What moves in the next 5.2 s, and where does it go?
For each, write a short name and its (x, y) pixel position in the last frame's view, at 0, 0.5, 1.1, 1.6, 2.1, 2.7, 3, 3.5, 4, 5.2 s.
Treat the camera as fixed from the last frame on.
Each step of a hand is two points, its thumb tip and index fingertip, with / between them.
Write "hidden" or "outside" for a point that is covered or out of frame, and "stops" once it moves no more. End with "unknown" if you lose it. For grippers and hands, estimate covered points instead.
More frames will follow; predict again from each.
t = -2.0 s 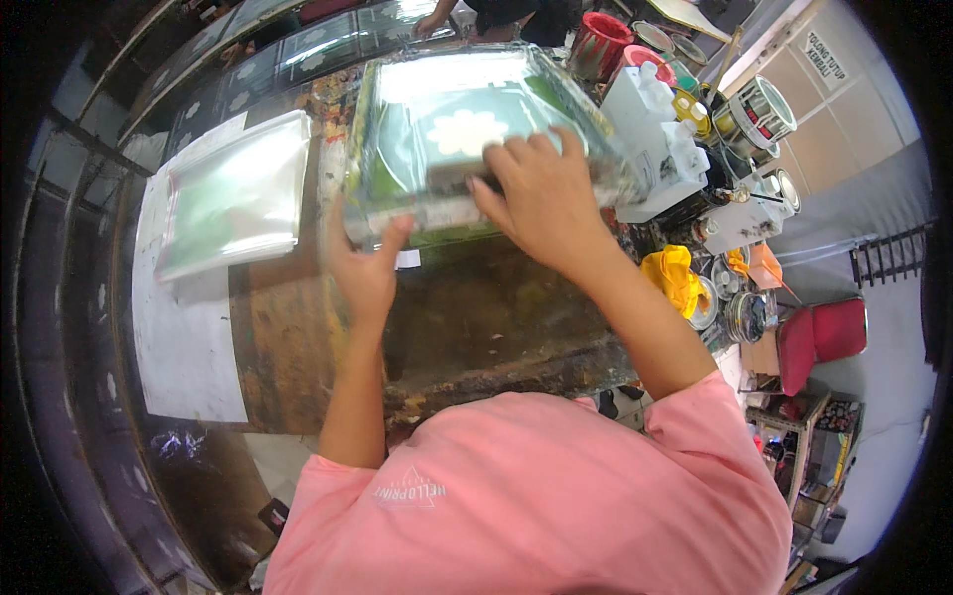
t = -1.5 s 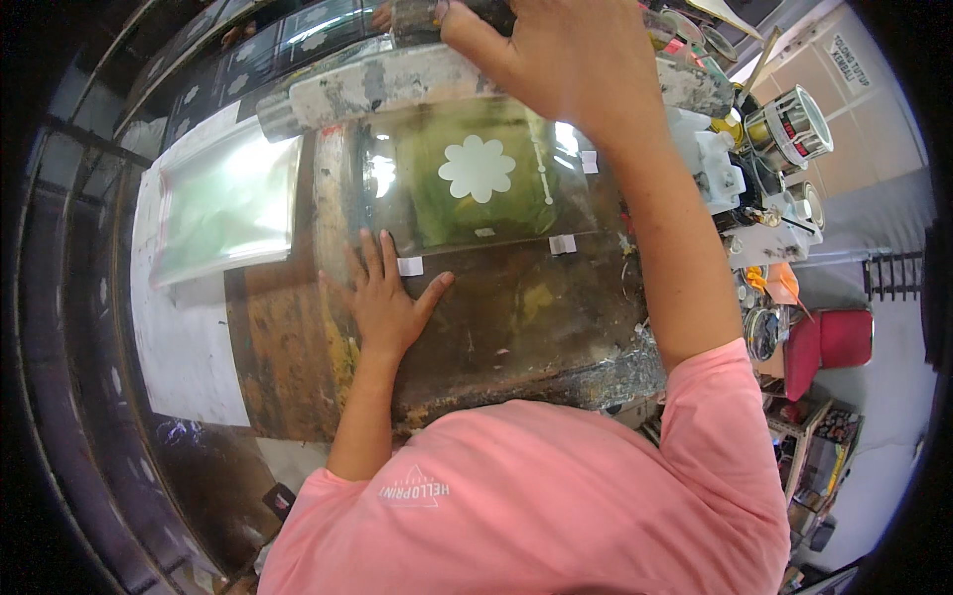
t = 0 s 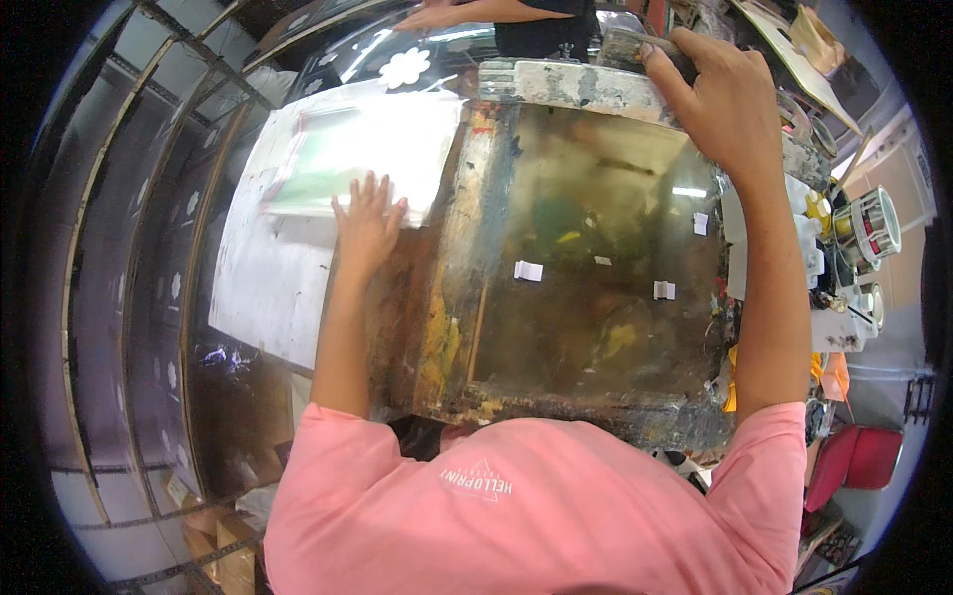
screen printing frame: (625, 89) (636, 101) (647, 98) (638, 96) (615, 138) (613, 192) (610, 197) (611, 190) (619, 188) (637, 141)
wooden squeegee: (643, 52) (648, 60) hidden hidden (642, 111) (596, 272) (595, 170) (597, 138) (608, 257) (637, 96)
clear plastic sheet: (365, 153) (413, 155) (597, 204) (600, 209) (601, 218) stops
left hand: (397, 200)/(380, 175) (460, 180)/(453, 179) (656, 317)/(640, 237) (658, 324)/(646, 247) (577, 204)/(523, 155) (549, 304)/(506, 249) (550, 308)/(507, 239) (551, 305)/(501, 233) (555, 286)/(502, 225) (554, 283)/(503, 229)
right hand: (650, 58)/(674, 45) (648, 64)/(676, 55) (650, 48)/(684, 70) (648, 47)/(682, 69) (641, 114)/(676, 71) (596, 293)/(603, 265) (591, 187)/(601, 168) (591, 147)/(605, 138) (603, 266)/(626, 249) (638, 103)/(674, 69)

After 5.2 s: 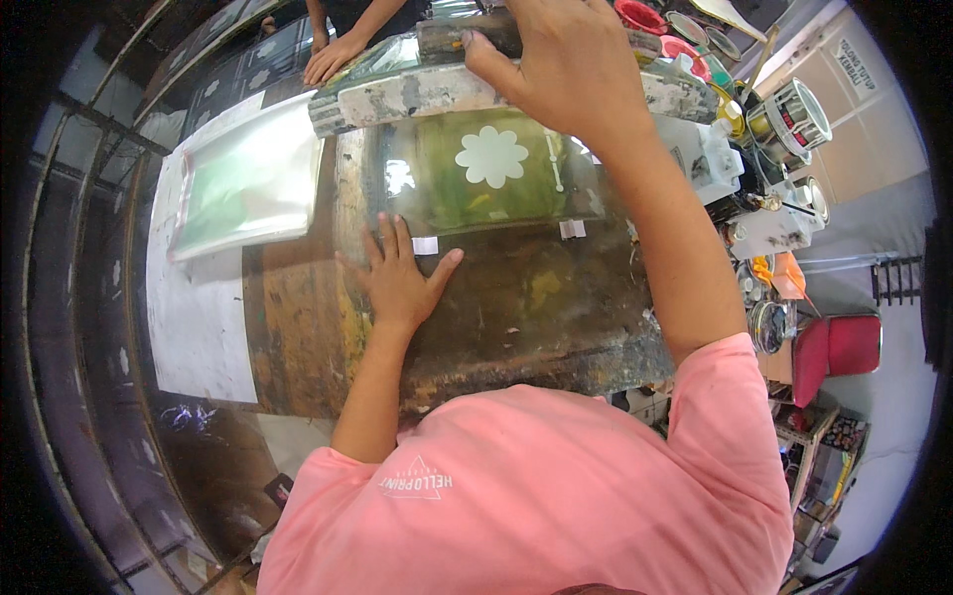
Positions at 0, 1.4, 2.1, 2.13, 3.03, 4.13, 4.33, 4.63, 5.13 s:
screen printing frame: (484, 82) (458, 34) (477, 49) (478, 45) (478, 40) (495, 147) (496, 144) (495, 140) (496, 126)
wooden squeegee: (474, 36) outside hidden hidden hidden (477, 124) (475, 92) (477, 89) (497, 194)
clear plastic sheet: hidden (232, 184) (422, 163) (439, 153) (482, 166) hidden hidden hidden hidden
left hand: (455, 251)/(391, 211) (292, 209)/(275, 190) (506, 231)/(470, 182) (525, 241)/(488, 181) (580, 272)/(557, 197) (452, 277)/(401, 229) (454, 276)/(397, 220) (454, 274)/(387, 215) (444, 233)/(378, 190)
right hand: (474, 42)/outside outside outside outside outside (476, 140)/(484, 120) (473, 97)/(489, 89) (477, 99)/(486, 83) (505, 200)/(529, 177)

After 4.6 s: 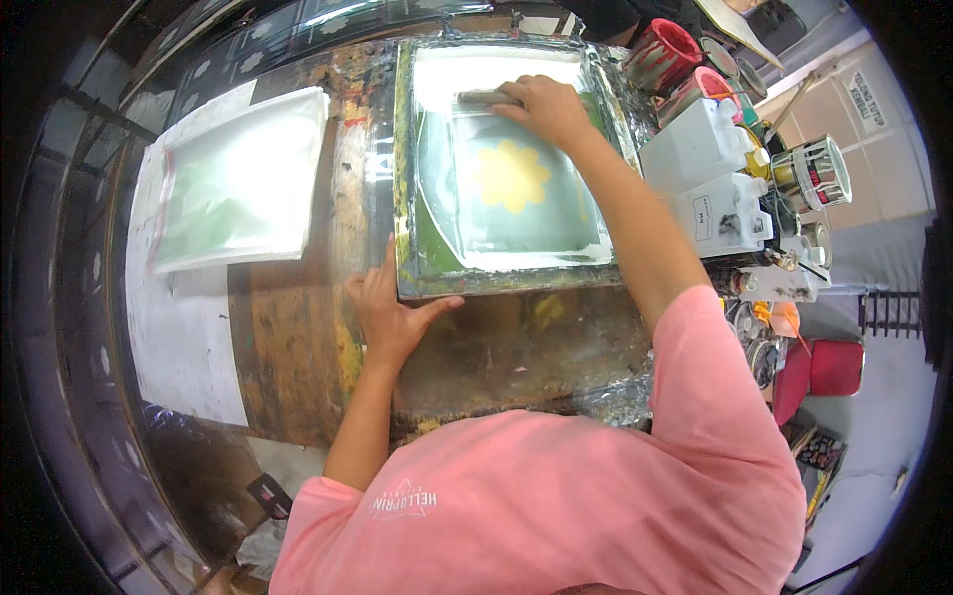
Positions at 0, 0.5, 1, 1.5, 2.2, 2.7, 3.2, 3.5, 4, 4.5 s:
screen printing frame: (512, 161) (528, 159) (542, 80) (521, 39) (511, 52) (526, 58) (542, 55) (527, 58) (543, 83) (513, 165)
wooden squeegee: (494, 98) (522, 237) (546, 22) outside outside outside hidden hidden hidden (520, 256)
clear plastic sheet: hidden hidden (530, 201) (450, 166) (271, 119) hidden hidden hidden hidden hidden
clear plastic sheet: hidden hidden hidden hidden (231, 191) (285, 181) (504, 178) (502, 186) (503, 192) hidden
left hand: (460, 305)/(390, 238) (459, 274)/(384, 214) (469, 285)/(406, 230) (313, 176)/(282, 140) (287, 228)/(255, 208) (363, 203)/(346, 199) (584, 303)/(560, 218) (588, 308)/(564, 225) (506, 211)/(436, 160) (457, 296)/(401, 243)
right hand: (493, 110)/(503, 93) (531, 245)/(558, 220) (561, 25)/(578, 10) outside/(625, 12) (562, 0)/outside outside/(618, 25) outside/(604, 12) outside/(610, 14) (555, 20)/outside (525, 265)/(535, 242)

